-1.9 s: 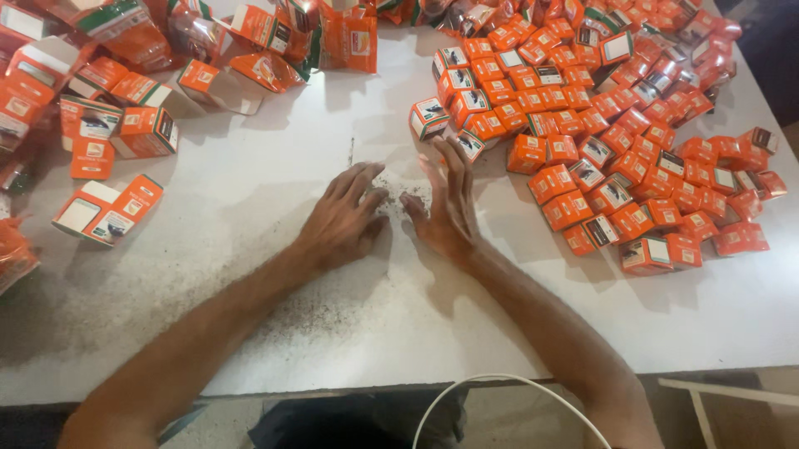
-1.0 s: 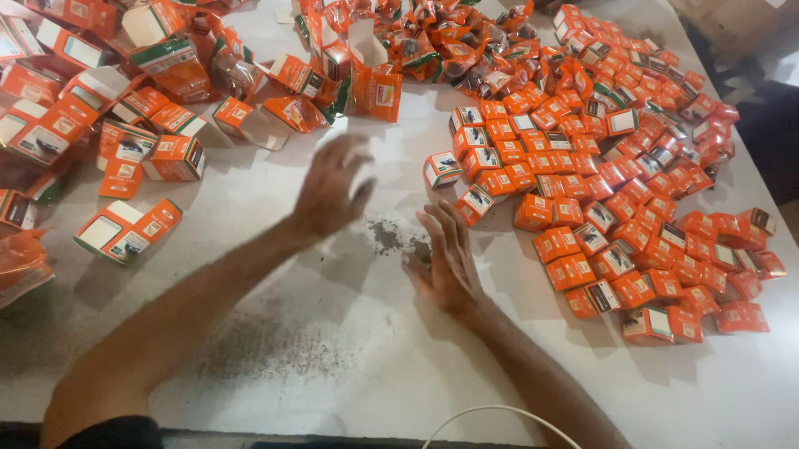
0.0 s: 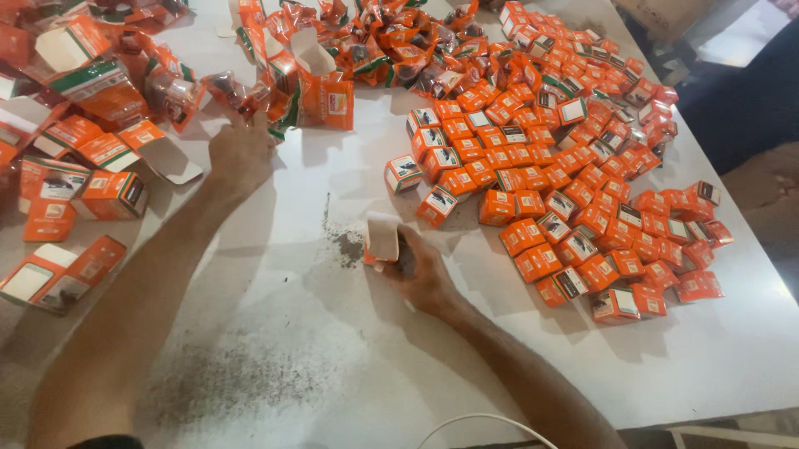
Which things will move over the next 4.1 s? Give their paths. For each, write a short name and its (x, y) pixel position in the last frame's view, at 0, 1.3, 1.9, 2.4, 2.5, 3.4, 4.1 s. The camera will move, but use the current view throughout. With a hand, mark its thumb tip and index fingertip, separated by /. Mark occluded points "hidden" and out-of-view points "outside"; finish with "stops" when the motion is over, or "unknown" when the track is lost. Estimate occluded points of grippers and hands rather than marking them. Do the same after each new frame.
small orange carton: (385, 244) (375, 257) (369, 261) (376, 266) (377, 266) (435, 170) (442, 171)
small orange carton: (326, 100) (326, 100) (326, 100) (326, 100) (326, 100) (326, 100) (414, 170)
orange and green plastic packet: (265, 127) (373, 251) hidden hidden hidden hidden hidden
left hand: (276, 148)/(259, 114) (369, 254)/(360, 232) (359, 246)/(364, 245) (369, 283)/(375, 257) (370, 276)/(374, 260) (339, 204)/(332, 175) (389, 145)/(389, 115)
right hand: (378, 264)/(388, 230) (371, 287)/(378, 247) (374, 285)/(375, 254) (379, 282)/(399, 247) (382, 281)/(401, 246) (422, 185)/(439, 147) (395, 197)/(418, 164)

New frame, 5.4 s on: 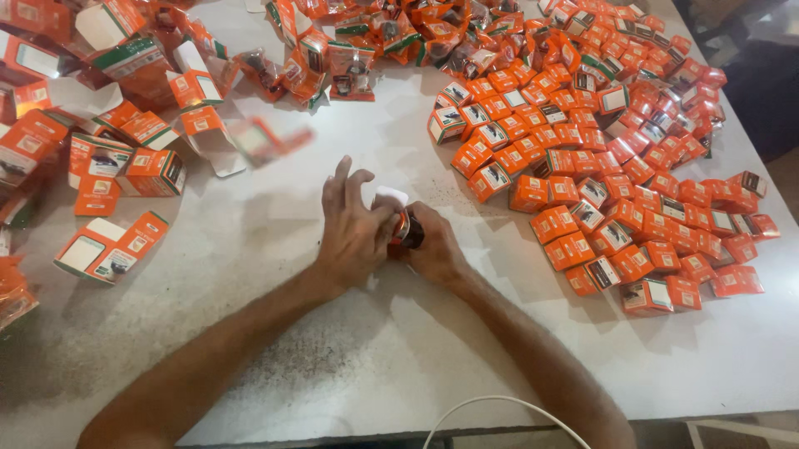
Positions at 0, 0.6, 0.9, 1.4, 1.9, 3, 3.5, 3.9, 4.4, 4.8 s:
small orange carton: (398, 224) (388, 225) (388, 229) (382, 229) (383, 234) (382, 241) (385, 231) (378, 226) stops
left hand: (391, 224)/(391, 212) (389, 221)/(374, 218) (389, 227)/(377, 228) (385, 238)/(384, 231) (385, 255)/(381, 242) (389, 263)/(386, 254) (387, 233)/(385, 226) (376, 226)/(373, 221) (371, 219)/(369, 215) (372, 218)/(369, 212)
right hand: (386, 248)/(401, 223) (393, 250)/(405, 213) (394, 261)/(396, 224) (392, 269)/(391, 234) (392, 278)/(393, 241) (402, 283)/(399, 249) (393, 265)/(393, 223) (384, 256)/(384, 217) (381, 251)/(379, 214) (381, 250)/(379, 212)

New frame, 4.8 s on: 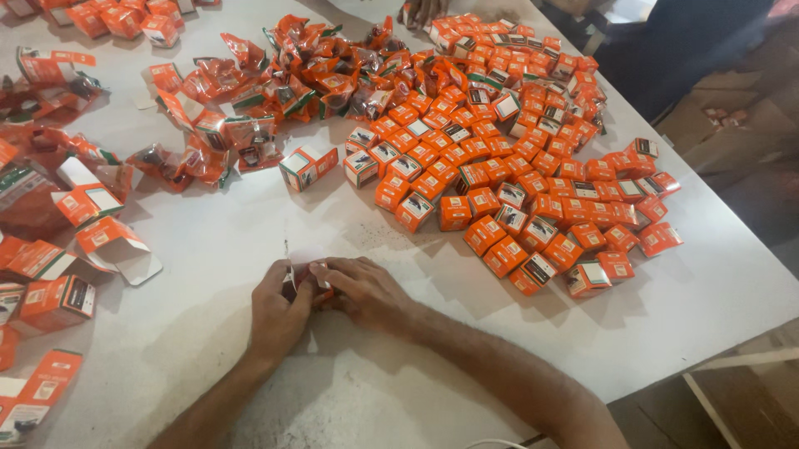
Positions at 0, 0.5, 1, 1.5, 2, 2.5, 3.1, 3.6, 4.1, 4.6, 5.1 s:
small orange carton: (311, 282) (313, 279) (312, 278) (313, 279) (313, 275) (312, 274) (312, 274) (312, 275) (313, 277) (328, 277) (335, 275)
left hand: (311, 275)/(307, 269) (312, 273)/(308, 270) (313, 271)/(311, 266) (314, 268)/(310, 266) (313, 269)/(308, 266) (311, 268)/(307, 266) (312, 268)/(307, 266) (299, 271)/(311, 260) (312, 265)/(314, 255) (320, 297)/(322, 264) (322, 299)/(324, 282)
right hand: (328, 303)/(314, 268) (331, 303)/(315, 265) (328, 299)/(315, 264) (332, 296)/(316, 260) (329, 297)/(317, 259) (328, 295)/(315, 258) (328, 296)/(315, 259) (323, 299)/(314, 263) (326, 299)/(320, 266) (334, 293)/(343, 257) (334, 292)/(344, 253)

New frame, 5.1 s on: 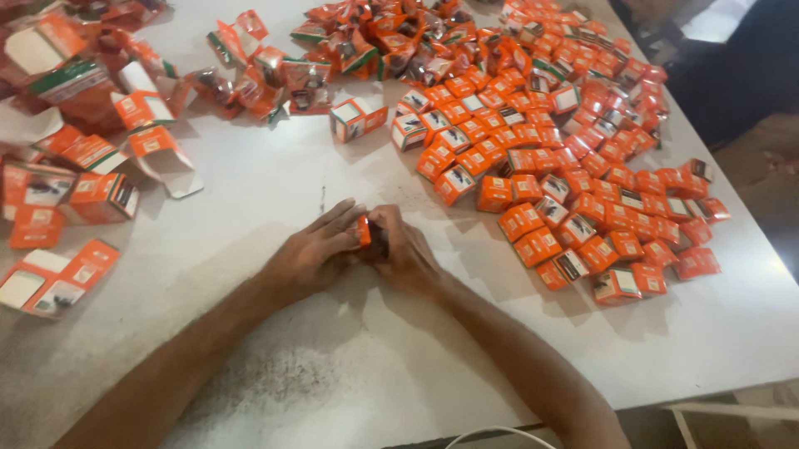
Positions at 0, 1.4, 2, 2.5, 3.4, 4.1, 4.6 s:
small orange carton: (367, 234) (408, 165) stops
small orange carton: (162, 158) (357, 212) (366, 232) (349, 225) (354, 230) (355, 225) (409, 191)
small orange carton: hidden hidden (336, 174) (336, 174) (336, 174) (336, 174) (358, 166)
orange and green plastic packet: (258, 97) (275, 111) (352, 235) (345, 228) hidden hidden hidden
left hand: (348, 256)/(354, 239) (281, 140)/(284, 112) (348, 243)/(349, 214) (341, 222)/(333, 197) (345, 229)/(349, 209) (350, 244)/(350, 225) (348, 186)/(347, 151)
right hand: (359, 253)/(377, 216) (358, 235)/(366, 196) (349, 248)/(345, 217) (353, 251)/(356, 211) (356, 243)/(364, 210) (361, 243)/(362, 198) (370, 219)/(376, 194)

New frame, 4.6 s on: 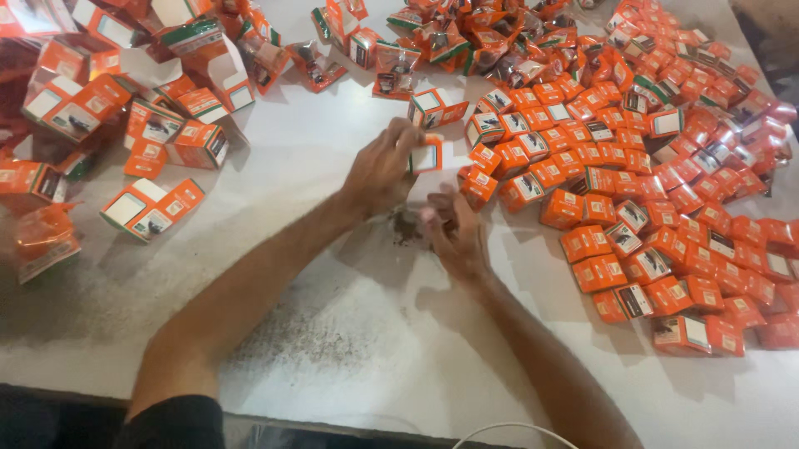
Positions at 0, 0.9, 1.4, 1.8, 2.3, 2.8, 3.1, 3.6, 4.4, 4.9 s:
small orange carton: (434, 158) (412, 215) (417, 227) (411, 223) (395, 219) (396, 222) (404, 225) (404, 222) (513, 192) (513, 192)
small orange carton: (436, 110) (436, 110) (436, 110) (436, 110) (436, 110) (436, 110) (436, 110) (436, 110) (441, 110) (454, 186)
orange and green plastic packet: (317, 67) (340, 124) (406, 229) (408, 225) hidden hidden hidden hidden hidden hidden
left hand: (416, 176)/(423, 141) (339, 146)/(329, 113) (389, 241)/(400, 211) (400, 227)/(403, 216) (392, 213)/(384, 208) (389, 218)/(393, 212) (395, 242)/(402, 217) (396, 253)/(401, 230) (437, 130)/(426, 92) (411, 106)/(429, 57)
right hand: (431, 212)/(442, 189) (394, 243)/(409, 202) (398, 247)/(402, 222) (397, 250)/(407, 224) (401, 245)/(406, 212) (400, 244)/(405, 217) (403, 240)/(421, 216) (396, 244)/(419, 200) (433, 223)/(443, 192) (440, 207)/(459, 180)

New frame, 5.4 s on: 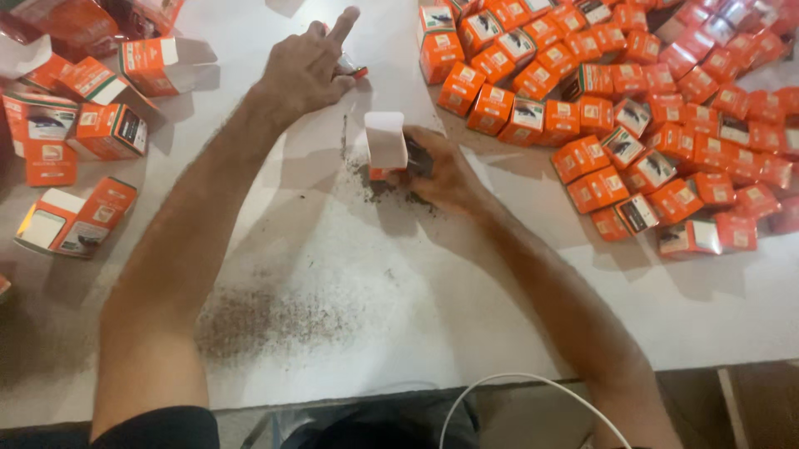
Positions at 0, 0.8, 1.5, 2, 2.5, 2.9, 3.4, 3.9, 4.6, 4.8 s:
small orange carton: (388, 147) (389, 144) (397, 139) (407, 169) (393, 164) (379, 162) (374, 164) (383, 161) (430, 99) (433, 98)
small orange carton: (159, 66) (159, 66) (159, 66) (159, 66) (159, 66) (159, 66) (159, 66) (159, 66) (165, 57) (199, 66)
orange and green plastic packet: (346, 69) (341, 136) (352, 138) (391, 156) (387, 163) (381, 164) hidden hidden hidden hidden
left hand: (358, 84)/(347, 24) (357, 157)/(343, 133) (364, 152)/(347, 139) (393, 178)/(395, 152) (380, 163)/(378, 153) (373, 154)/(366, 147) (369, 151)/(371, 145) (374, 180)/(374, 159) (212, 93)/(183, 27) (216, 87)/(194, 45)
right hand: (389, 177)/(390, 133) (388, 177)/(391, 131) (392, 174)/(401, 129) (388, 190)/(388, 155) (383, 196)/(379, 151) (382, 192)/(393, 137) (382, 190)/(380, 157) (382, 185)/(407, 145) (396, 144)/(432, 90) (379, 170)/(383, 126)

